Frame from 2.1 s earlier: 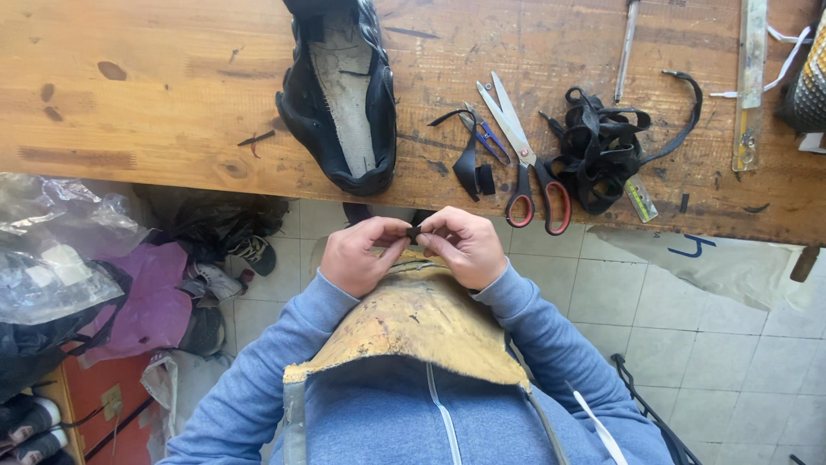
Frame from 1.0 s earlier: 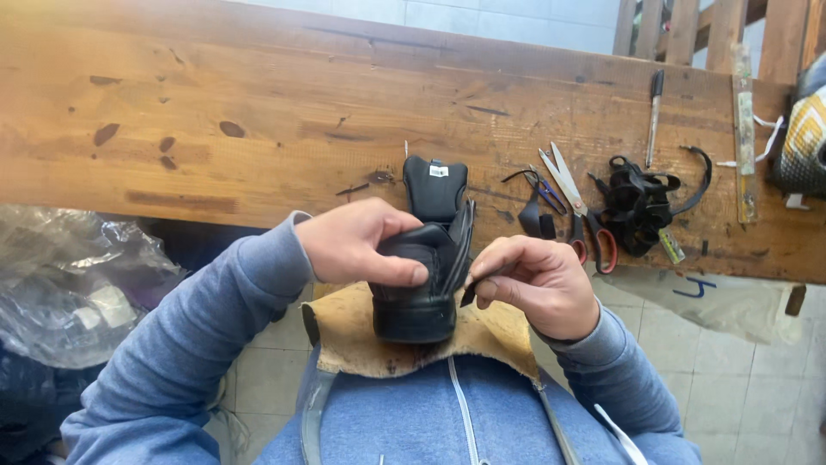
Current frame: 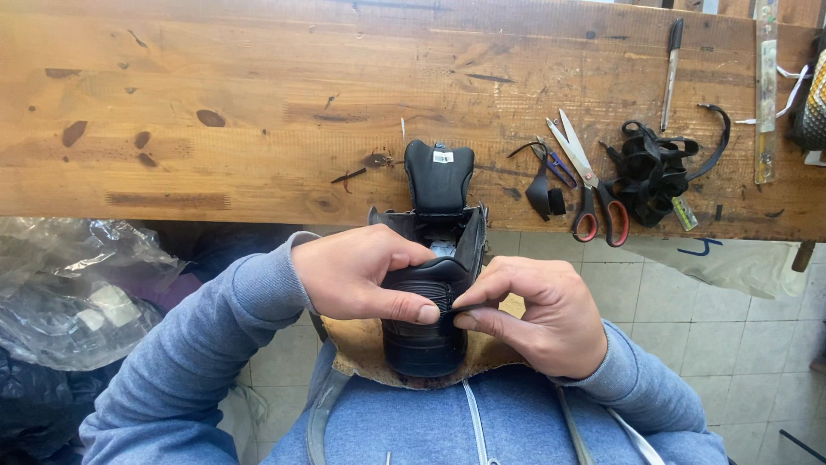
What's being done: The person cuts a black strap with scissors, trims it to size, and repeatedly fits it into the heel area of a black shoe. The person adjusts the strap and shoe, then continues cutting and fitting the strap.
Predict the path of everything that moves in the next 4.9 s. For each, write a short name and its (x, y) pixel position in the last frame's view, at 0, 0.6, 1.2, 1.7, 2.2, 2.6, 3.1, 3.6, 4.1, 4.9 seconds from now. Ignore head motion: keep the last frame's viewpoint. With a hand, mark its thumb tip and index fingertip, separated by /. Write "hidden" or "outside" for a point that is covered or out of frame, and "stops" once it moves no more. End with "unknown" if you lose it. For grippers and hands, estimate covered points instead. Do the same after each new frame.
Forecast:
black shoe: (431, 269) (437, 270) (433, 265) (434, 263) (440, 262) (441, 263) (441, 262) (439, 263) (441, 266) (333, 122)
short black strap: (465, 307) (470, 318) (469, 301) (463, 283) (459, 272) (468, 297) (469, 301) (456, 287) (460, 281) (470, 242)
left hand: (438, 319)/(413, 306) (447, 346)/(424, 309) (453, 340)/(423, 311) (452, 341)/(415, 309) (451, 343)/(419, 308) (451, 344)/(444, 314) (452, 346)/(442, 317) (452, 345)/(442, 314) (457, 344)/(452, 310) (394, 238)/(383, 200)
right hand: (455, 317)/(460, 305) (461, 325)/(466, 313) (466, 313)/(470, 300) (459, 295)/(474, 281) (460, 286)/(463, 268) (471, 294)/(472, 292) (479, 300)/(478, 298) (461, 288)/(464, 286) (466, 281)/(469, 279) (487, 226)/(487, 219)

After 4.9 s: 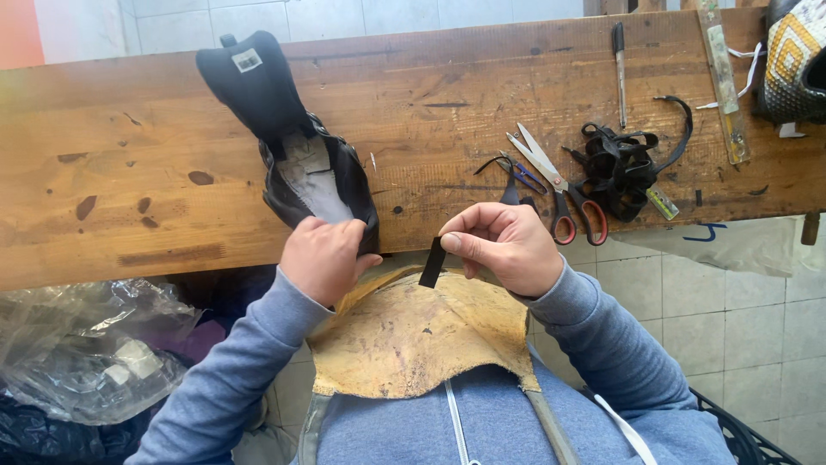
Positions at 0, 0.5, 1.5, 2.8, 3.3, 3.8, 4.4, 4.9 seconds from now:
short black strap: (432, 262) (423, 257) (408, 252) (429, 246) (424, 240) (414, 229) (422, 207) (427, 214)
red and black handled scissors: (560, 186) (560, 186) (582, 194) (454, 253) (453, 253) (453, 251) (449, 242) (454, 247)
left hand: (375, 265)/(359, 231) (424, 245)/(425, 238) (412, 244)/(413, 231) (434, 232)/(431, 220) (431, 228)/(430, 219) (420, 219)/(422, 212) (424, 211)/(423, 207) (429, 219)/(430, 213)
right hand: (446, 245)/(446, 238) (435, 240)/(437, 233) (591, 238)/(598, 222) (453, 314)/(461, 280) (456, 311)/(460, 286) (458, 306)/(465, 282) (447, 298)/(457, 273) (456, 302)/(462, 277)

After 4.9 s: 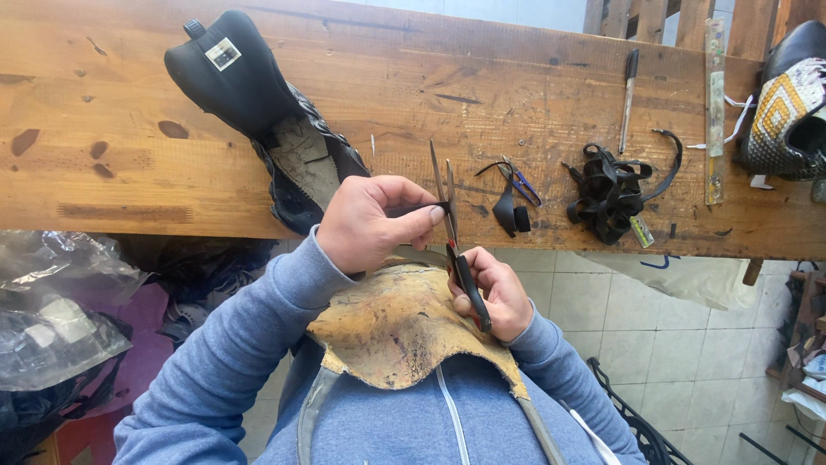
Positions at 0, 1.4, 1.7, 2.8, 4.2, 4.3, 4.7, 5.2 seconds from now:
black shoe: (288, 138) (288, 138) (288, 138) (288, 138) (288, 138) (288, 138) (299, 168) (324, 221)
short black strap: (436, 209) (409, 190) (410, 188) (387, 174) (442, 218) (441, 221) (420, 246) (386, 290)
red and black handled scissors: (453, 245) (444, 239) (443, 241) (473, 196) (469, 183) stops
left hand: (439, 215)/(439, 209) (433, 208)/(426, 208) (430, 208)/(425, 206) (383, 177)/(399, 186) (432, 260)/(435, 238) (404, 241)/(386, 213) (375, 249)/(354, 229) (364, 295)/(367, 284)
right hand: (448, 302)/(454, 277) (438, 298)/(446, 273) (441, 301)/(446, 282) (490, 237)/(505, 228) (443, 211)/(435, 202) (441, 216)/(433, 207) (419, 239)/(417, 232) (393, 296)/(394, 287)

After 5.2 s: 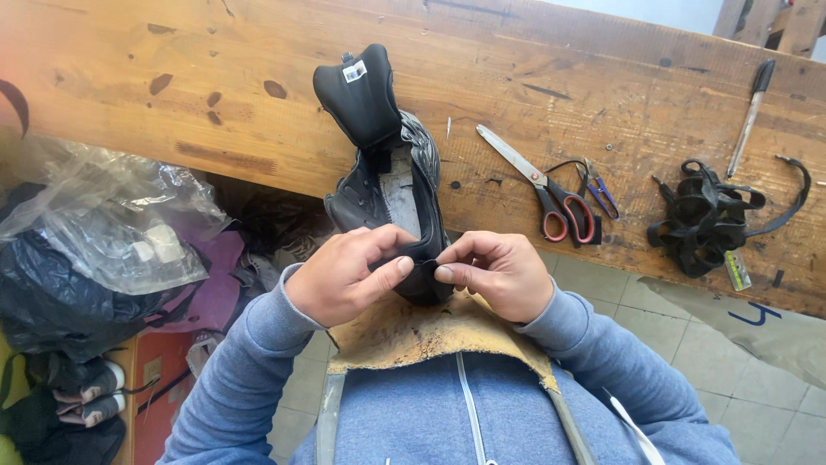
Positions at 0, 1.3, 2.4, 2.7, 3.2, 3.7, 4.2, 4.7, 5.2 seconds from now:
black shoe: (387, 187) (386, 182) (386, 180) (385, 178) (383, 179) (382, 180) (380, 175) stops
short black strap: (432, 265) (437, 274) (434, 275) (436, 275) (430, 279) (423, 276) (427, 271) (429, 265) (426, 248)
left hand: (410, 262)/(415, 253) (407, 262)/(403, 262) (418, 279)/(405, 252) (417, 274)/(407, 255) (413, 271)/(404, 256) (411, 272)/(403, 252) (411, 271)/(405, 250) (409, 268)/(409, 248) (393, 254)/(410, 247)
right hand: (438, 272)/(441, 264) (436, 281)/(446, 265) (438, 276)/(457, 266) (437, 276)/(455, 262) (446, 289)/(433, 287) (435, 284)/(431, 278) (439, 282)/(432, 273) (446, 280)/(436, 271) (437, 275)/(426, 259)

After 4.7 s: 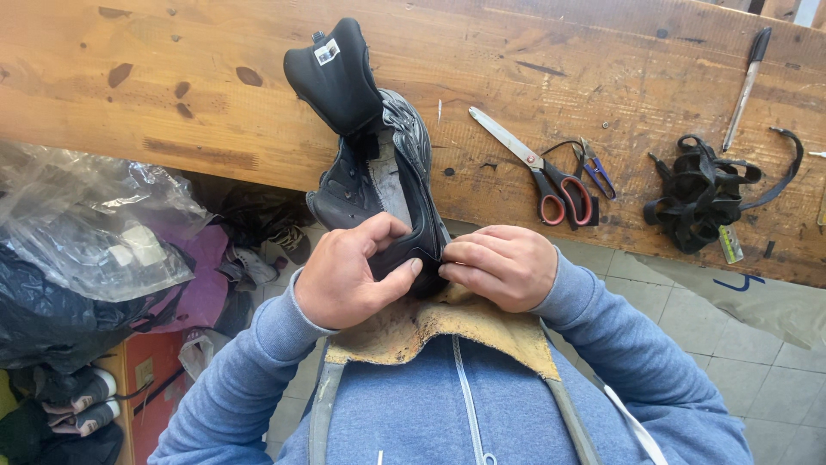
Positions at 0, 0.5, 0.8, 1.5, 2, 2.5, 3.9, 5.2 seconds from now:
black shoe: (377, 165) (378, 165) (381, 162) (395, 156) (379, 121) (364, 104) stops
short black strap: (435, 264) (431, 246) (433, 230) (446, 204) (474, 238) (600, 248) (632, 241) (599, 228)
curved black leather scrap: (574, 185) (574, 185) (574, 185) (574, 185) (574, 185) (574, 185) (610, 198) (595, 218)
left hand: (414, 268)/(412, 246) (397, 254)/(413, 244) (397, 217)/(417, 225) (447, 205)/(441, 200) (442, 233)/(434, 212) (558, 225)/(571, 202) (613, 207)/(613, 197) (592, 239)/(590, 212)
right hand: (454, 278)/(442, 269) (444, 274)/(432, 258) (448, 268)/(434, 241) (456, 250)/(451, 217) (473, 236)/(475, 230) (607, 242)/(608, 239) (636, 243)/(636, 237) (611, 226)/(618, 221)

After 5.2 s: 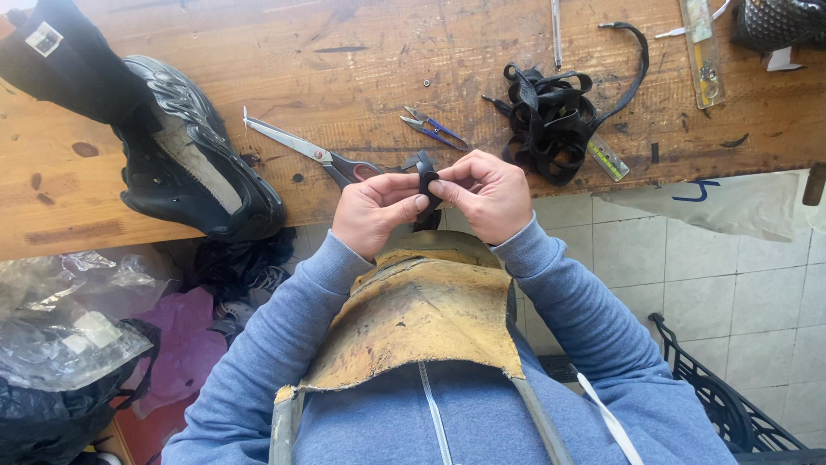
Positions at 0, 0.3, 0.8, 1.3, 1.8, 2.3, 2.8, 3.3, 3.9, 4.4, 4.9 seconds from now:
short black strap: (429, 187) (427, 184) (434, 192) (433, 198) (434, 199) (424, 204) (431, 206) (427, 204) (374, 215) (309, 229) (317, 202)
red and black handled scissors: (324, 158) (324, 158) (324, 158) (324, 158) (324, 158) (324, 158) (324, 158) (324, 158) (324, 158) (324, 156) (423, 125)
curved black leather scrap: (426, 178) (425, 175) (431, 173) (435, 214) (425, 211) (410, 209) (425, 214) (425, 211) (373, 219) (321, 224) (339, 196)
left hand: (428, 201)/(425, 174) (427, 201)/(423, 173) (437, 204)/(425, 160) (443, 201)/(445, 177) (422, 197)/(418, 191) (406, 189)/(408, 199) (423, 209)/(419, 207) (420, 209)/(417, 207) (376, 229)/(373, 221) (316, 237)/(317, 230) (327, 210)/(327, 200)
right hand: (432, 183)/(438, 175) (432, 181)/(443, 166) (437, 187)/(438, 177) (428, 211)/(434, 206) (439, 213)/(440, 201) (437, 216)/(436, 205) (446, 215)/(436, 205) (438, 214)/(435, 205) (386, 222)/(384, 217) (365, 190)/(372, 178) (450, 177)/(466, 162)

